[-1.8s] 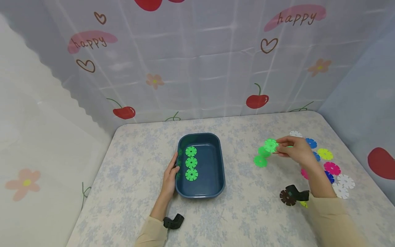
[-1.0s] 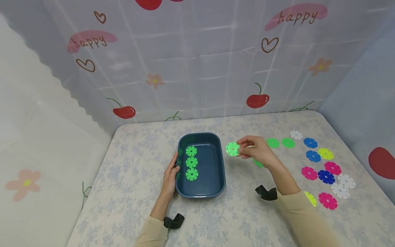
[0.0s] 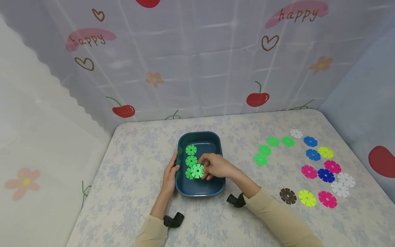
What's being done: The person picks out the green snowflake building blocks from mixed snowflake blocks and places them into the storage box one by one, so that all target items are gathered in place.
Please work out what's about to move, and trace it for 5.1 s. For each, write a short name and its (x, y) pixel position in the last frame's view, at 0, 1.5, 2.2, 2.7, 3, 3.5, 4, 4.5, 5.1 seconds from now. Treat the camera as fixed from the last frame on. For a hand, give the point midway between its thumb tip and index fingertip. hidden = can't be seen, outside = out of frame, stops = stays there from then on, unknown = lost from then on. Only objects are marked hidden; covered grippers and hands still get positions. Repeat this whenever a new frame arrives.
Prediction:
green snowflake block: (197, 171) (194, 187) stops
right hand: (202, 168) (199, 182) (198, 182) (198, 182) (198, 182) (211, 166) (274, 133) (293, 133) (291, 139)

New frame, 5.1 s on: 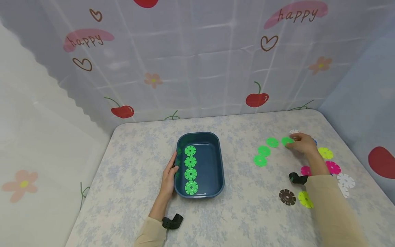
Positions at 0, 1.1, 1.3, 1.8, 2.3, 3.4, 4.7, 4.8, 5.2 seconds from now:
green snowflake block: (288, 141) (289, 141) (289, 137) (261, 130) (227, 142) (203, 177) (205, 185) stops
right hand: (290, 140) (295, 139) (294, 135) (265, 127) (228, 138) (202, 174) (205, 181) stops

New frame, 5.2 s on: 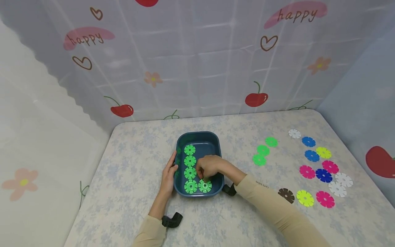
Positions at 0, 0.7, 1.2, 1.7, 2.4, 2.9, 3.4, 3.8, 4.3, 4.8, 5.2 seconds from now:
green snowflake block: (272, 141) (272, 141) (272, 141) (272, 141) (272, 141) (272, 141) (272, 141) (273, 141) (274, 141) (268, 134) (247, 132)
right hand: (205, 182) (205, 180) (214, 165) (264, 134) (277, 134) (275, 139) (273, 141) (275, 140) (279, 139) (272, 131) (251, 129)

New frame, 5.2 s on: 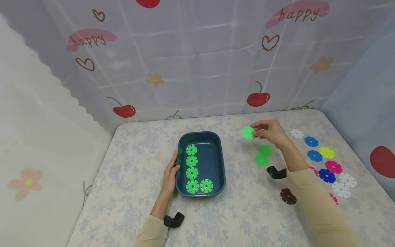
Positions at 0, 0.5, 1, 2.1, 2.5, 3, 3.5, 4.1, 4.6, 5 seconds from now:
green snowflake block: (248, 132) (225, 141) (208, 155) (205, 169) (205, 170) stops
right hand: (253, 129) (229, 137) (210, 150) (206, 165) (207, 166) (207, 167) (207, 167) (206, 165) (222, 148) (255, 133)

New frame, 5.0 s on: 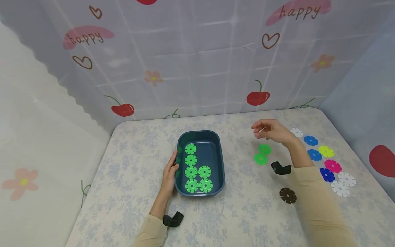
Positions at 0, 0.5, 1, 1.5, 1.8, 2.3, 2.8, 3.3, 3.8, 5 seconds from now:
green snowflake block: (265, 149) (265, 149) (265, 149) (265, 149) (265, 149) (266, 148) (267, 146) (258, 137) (234, 134) (201, 152)
right hand: (254, 132) (269, 140) (268, 146) (267, 148) (267, 148) (270, 146) (271, 142) (260, 132) (237, 130) (202, 147)

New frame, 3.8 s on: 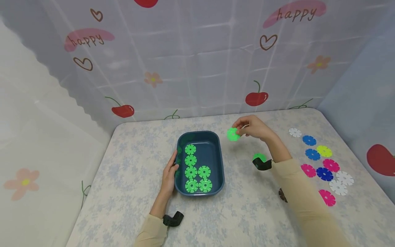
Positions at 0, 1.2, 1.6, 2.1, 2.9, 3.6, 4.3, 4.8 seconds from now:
green snowflake block: (233, 134) (200, 152) (201, 155) (202, 158) stops
right hand: (236, 130) (202, 147) (203, 150) (205, 152) stops

